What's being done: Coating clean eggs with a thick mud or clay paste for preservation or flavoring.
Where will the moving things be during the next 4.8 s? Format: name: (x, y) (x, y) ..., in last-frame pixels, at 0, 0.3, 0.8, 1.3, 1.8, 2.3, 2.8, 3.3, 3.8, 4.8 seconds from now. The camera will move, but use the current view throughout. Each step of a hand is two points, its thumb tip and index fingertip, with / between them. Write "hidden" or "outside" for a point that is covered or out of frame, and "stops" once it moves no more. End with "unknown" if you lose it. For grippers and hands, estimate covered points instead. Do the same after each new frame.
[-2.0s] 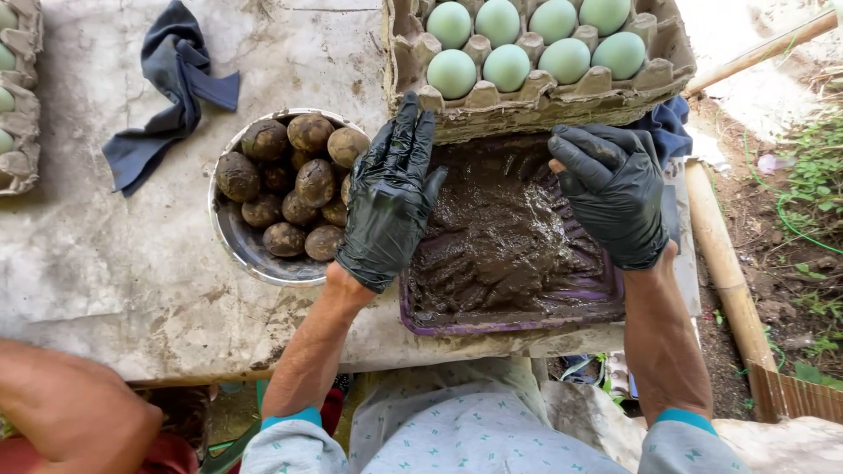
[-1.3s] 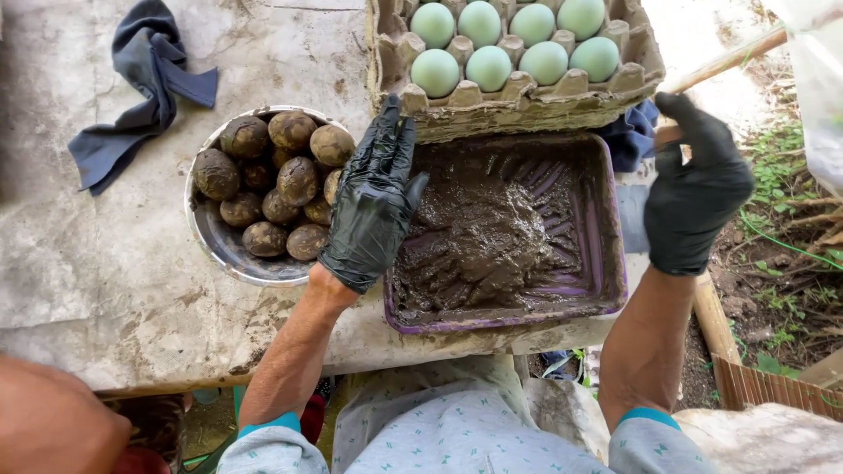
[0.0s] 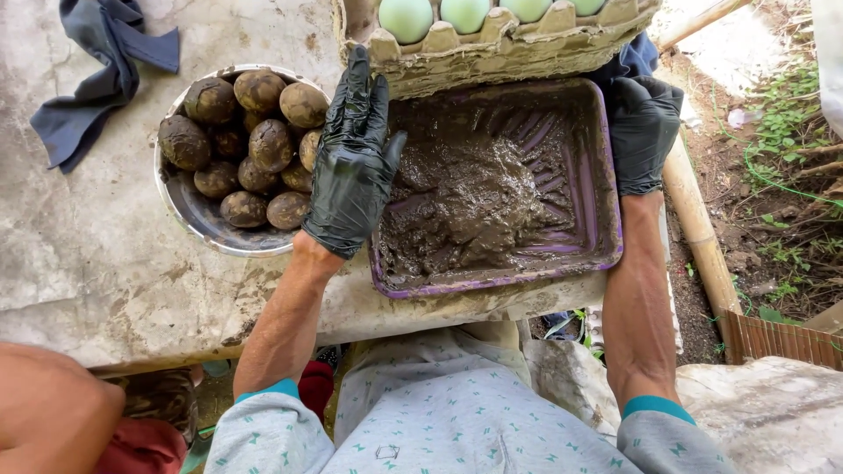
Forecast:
pale green duck egg: (404, 16) (404, 16) (404, 16) (404, 16) (404, 16) (404, 16) (404, 16) (416, 14) (419, 5) (508, 113)
small gray sandpaper piece: hidden hidden hidden (629, 159) (667, 158) (636, 157) (645, 150) (656, 149) (652, 149) (530, 130)
left hand: (402, 128)/(384, 77) (403, 127)/(383, 78) (405, 125)/(389, 74) (400, 127)/(389, 76) (396, 128)/(390, 79) (416, 56)/(389, 0) (434, 34)/outside (386, 76)/(364, 44) (415, 16)/outside (492, 109)/(504, 77)
right hand: (600, 89)/(613, 79) (602, 88)/(614, 78) (630, 87)/(631, 62) (626, 173)/(657, 132) (667, 159)/(671, 157) (633, 161)/(632, 138) (633, 146)/(639, 128) (657, 141)/(655, 128) (641, 163)/(662, 129) (522, 192)/(526, 160)

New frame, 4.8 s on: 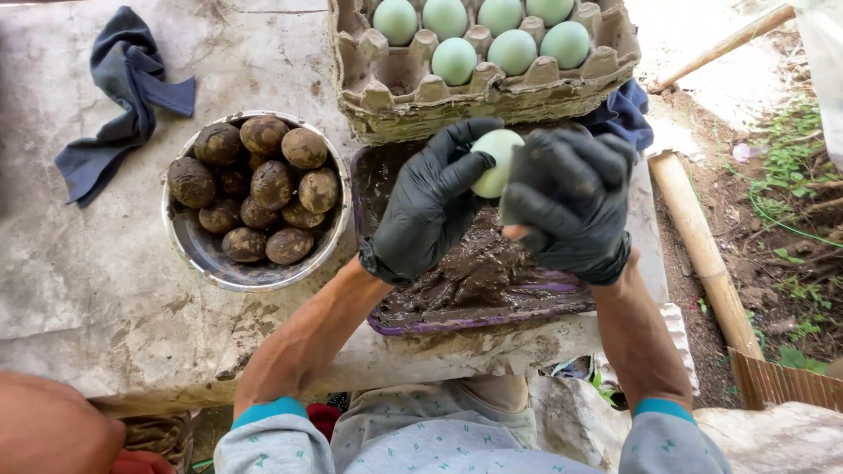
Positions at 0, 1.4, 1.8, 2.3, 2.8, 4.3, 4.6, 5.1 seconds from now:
pale green duck egg: (497, 162) (479, 194) (473, 196) (472, 194) (469, 189) (464, 184) stops
small gray sandpaper piece: (518, 178) (481, 216) (501, 190) (487, 208) (497, 182) (480, 218) (484, 209) (494, 182)
left hand: (480, 159)/(493, 128) (472, 195)/(487, 162) (466, 193)/(484, 163) (465, 187)/(484, 160) (464, 181)/(481, 154) (453, 174)/(473, 151) stops
right hand: (511, 237)/(514, 206) (505, 226)/(493, 187) (505, 226)/(492, 191) (503, 226)/(492, 191) (494, 223)/(481, 184) (506, 220)/(480, 177) (507, 214)/(478, 173) (512, 213)/(477, 173)

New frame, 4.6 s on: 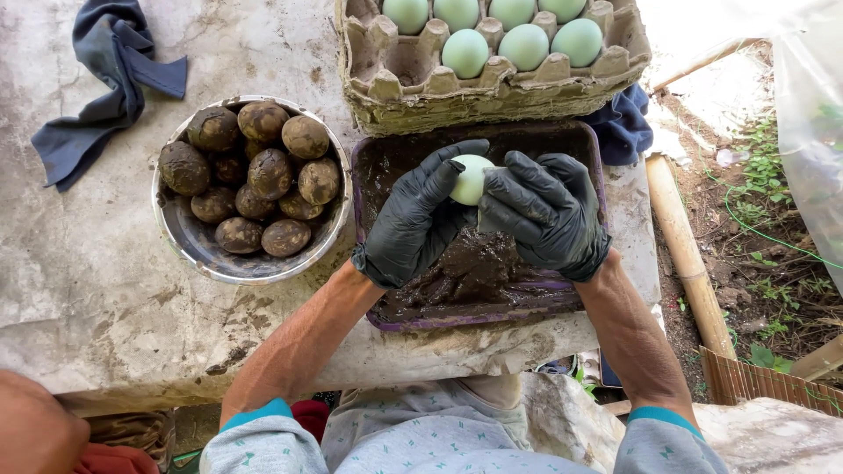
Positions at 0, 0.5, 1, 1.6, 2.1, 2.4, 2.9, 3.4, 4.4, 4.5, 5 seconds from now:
small gray sandpaper piece: (490, 204) (500, 177) (476, 209) (488, 194) (490, 182) (472, 202) (492, 167) (476, 193) (487, 179) (468, 205) (497, 167)
right hand: (512, 211)/(486, 167) (516, 209)/(484, 167) (521, 212)/(483, 173) (518, 207)/(474, 189) (520, 194)/(474, 176) (513, 191)/(472, 171) (504, 195)/(472, 176) (503, 210)/(463, 193) (499, 205)/(478, 165) (505, 205)/(479, 165) (490, 211)/(482, 171)

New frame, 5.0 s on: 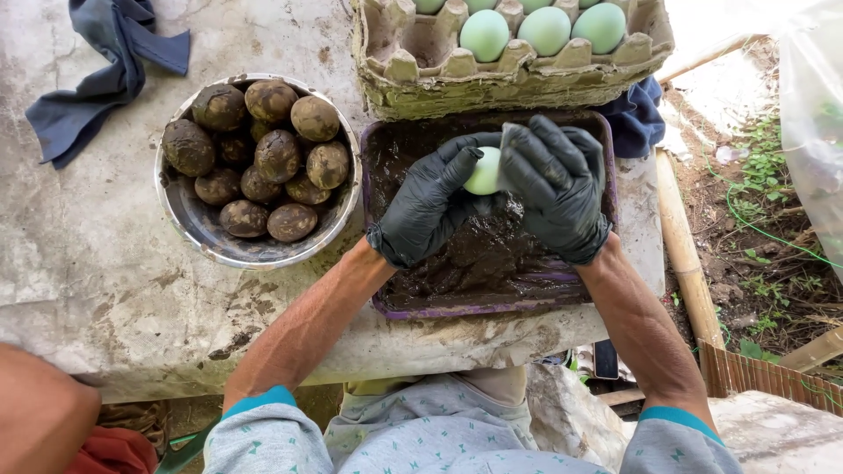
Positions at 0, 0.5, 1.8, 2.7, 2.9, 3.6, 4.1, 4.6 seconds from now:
small gray sandpaper piece: (510, 157) (485, 192) (507, 162) (498, 181) (495, 185) (478, 202) (502, 177) (482, 200)
right hand: (501, 201)/(494, 160) (505, 215)/(477, 187) (520, 195)/(488, 165) (516, 223)/(488, 182) (511, 226)/(488, 187) (495, 240)/(472, 190) (501, 239)/(491, 180) (503, 226)/(493, 179)

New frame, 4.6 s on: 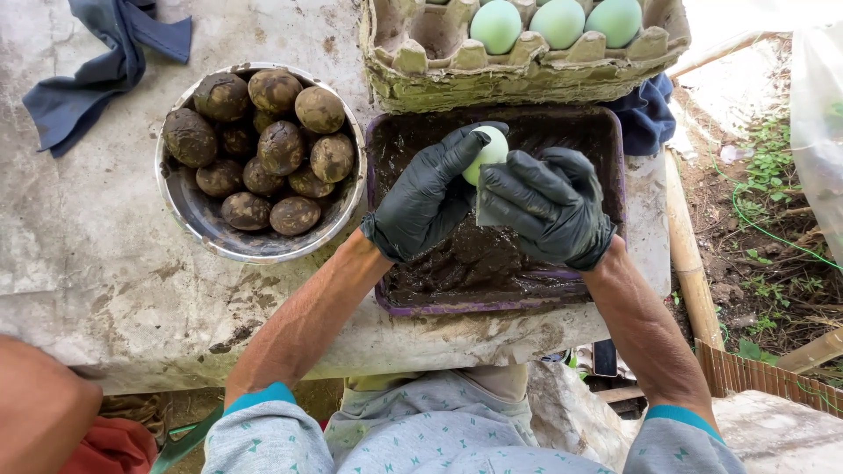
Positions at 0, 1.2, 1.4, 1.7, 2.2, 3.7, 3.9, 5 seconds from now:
small gray sandpaper piece: (490, 196) (493, 193) (511, 171) (501, 178) (510, 175) (495, 188) (515, 161) (514, 167)
right hand: (511, 223)/(502, 175) (511, 198)/(486, 185) (510, 197)/(487, 184) (509, 197)/(491, 162) (517, 182)/(501, 157) (516, 206)/(496, 173) (516, 206)/(496, 173) (516, 197)/(505, 165)

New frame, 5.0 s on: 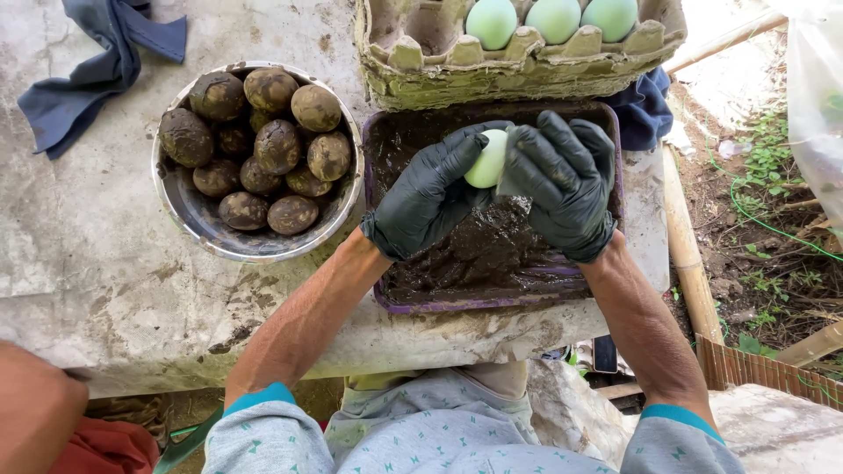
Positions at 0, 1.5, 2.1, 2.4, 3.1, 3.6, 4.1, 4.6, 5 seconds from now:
small gray sandpaper piece: (510, 163) (487, 187) (490, 182) (484, 188) (486, 187) (512, 151) (481, 185) (507, 154) (501, 160)
left hand: (480, 139)/(503, 124) (478, 132)/(497, 115) (471, 132)/(492, 110) (473, 130)/(495, 111) (478, 134)/(499, 116) (483, 136)/(499, 110) (481, 140)/(497, 117) (481, 136)/(499, 110) (482, 139)/(501, 123)
right hand: (512, 193)/(501, 161) (576, 141)/(580, 180) (564, 186)/(540, 212) (543, 208)/(512, 214) (517, 210)/(492, 180) (519, 212)/(499, 181) (513, 207)/(492, 177) stops

